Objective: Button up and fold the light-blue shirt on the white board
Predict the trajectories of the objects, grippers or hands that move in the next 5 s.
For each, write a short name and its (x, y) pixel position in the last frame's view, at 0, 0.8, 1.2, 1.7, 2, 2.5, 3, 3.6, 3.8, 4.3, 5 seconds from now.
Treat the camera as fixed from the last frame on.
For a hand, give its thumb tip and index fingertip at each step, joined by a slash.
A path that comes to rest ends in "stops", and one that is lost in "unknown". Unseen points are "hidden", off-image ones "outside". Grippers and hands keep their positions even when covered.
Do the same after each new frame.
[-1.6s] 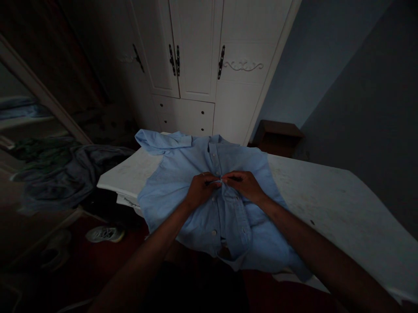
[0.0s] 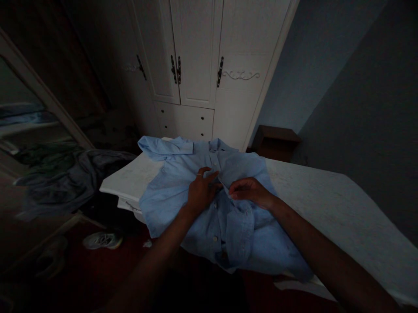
left hand: (220, 184)/(218, 172) (219, 189)/(218, 174) (218, 186)/(219, 174) (225, 187)/(224, 184) (224, 188)/(223, 188) (223, 187)/(224, 188) (221, 187)/(223, 188) (213, 178)/(214, 179) (214, 176)/(215, 181) (222, 190)/(219, 177) (219, 187)/(217, 189)
right hand: (232, 197)/(230, 194) (215, 192)/(219, 180) (227, 182)/(226, 185) (227, 181)/(226, 184) (225, 183)/(222, 183) (224, 187)/(219, 185) (223, 185)/(219, 186) (233, 177)/(231, 178) (236, 176)/(234, 177) (236, 197)/(235, 198) (220, 186)/(218, 182)

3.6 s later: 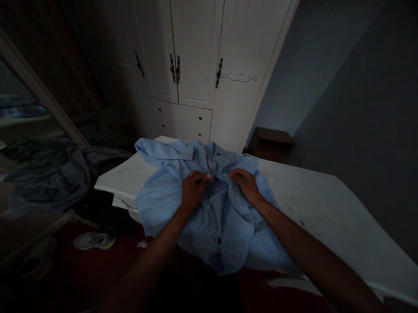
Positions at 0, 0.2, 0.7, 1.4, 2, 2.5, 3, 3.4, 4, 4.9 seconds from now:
left hand: (211, 177)/(212, 178) (212, 175)/(213, 179) (219, 189)/(216, 176) (217, 185)/(214, 187) (219, 184)/(217, 187) (221, 186)/(218, 189) (223, 184)/(220, 188) (224, 183)/(220, 187) (222, 181)/(219, 189) (207, 178)/(203, 174)
right hand: (230, 176)/(229, 177) (234, 175)/(231, 176) (233, 195)/(232, 196) (217, 185)/(216, 181) (222, 181)/(220, 182) (221, 181)/(214, 176) (222, 180)/(217, 181) (221, 178)/(219, 179) (220, 179)/(219, 180) (236, 173)/(234, 173)

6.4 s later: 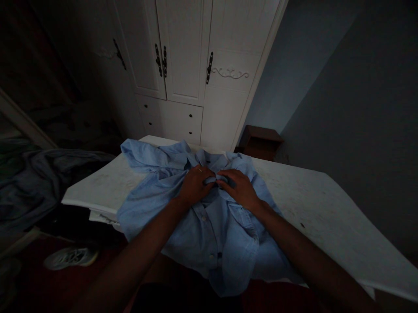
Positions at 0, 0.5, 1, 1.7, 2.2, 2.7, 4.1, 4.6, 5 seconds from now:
left hand: (215, 181)/(215, 179) (217, 180)/(218, 177) (221, 183)/(218, 179) (217, 182)/(218, 179) (219, 181)/(219, 178) (219, 180)/(215, 172) (221, 179)/(213, 172) (223, 179)/(213, 173) (212, 171)/(210, 168)
right hand: (216, 182)/(215, 175) (221, 178)/(219, 177) (220, 178)/(218, 175) (222, 179)/(216, 179) (222, 177)/(217, 176) (223, 177)/(218, 176) (221, 176)/(218, 177) (223, 175)/(221, 178) (236, 168)/(233, 167)

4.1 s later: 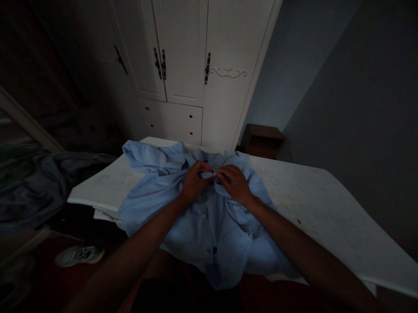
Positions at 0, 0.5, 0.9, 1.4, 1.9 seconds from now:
left hand: (216, 177)/(209, 170) (218, 177)/(209, 171) (207, 170)/(205, 166) (208, 172)/(207, 167) (208, 174)/(212, 169)
right hand: (217, 174)/(214, 175) (219, 173)/(216, 176) (231, 166)/(228, 165) (224, 171)/(221, 173) (205, 185)/(208, 175)

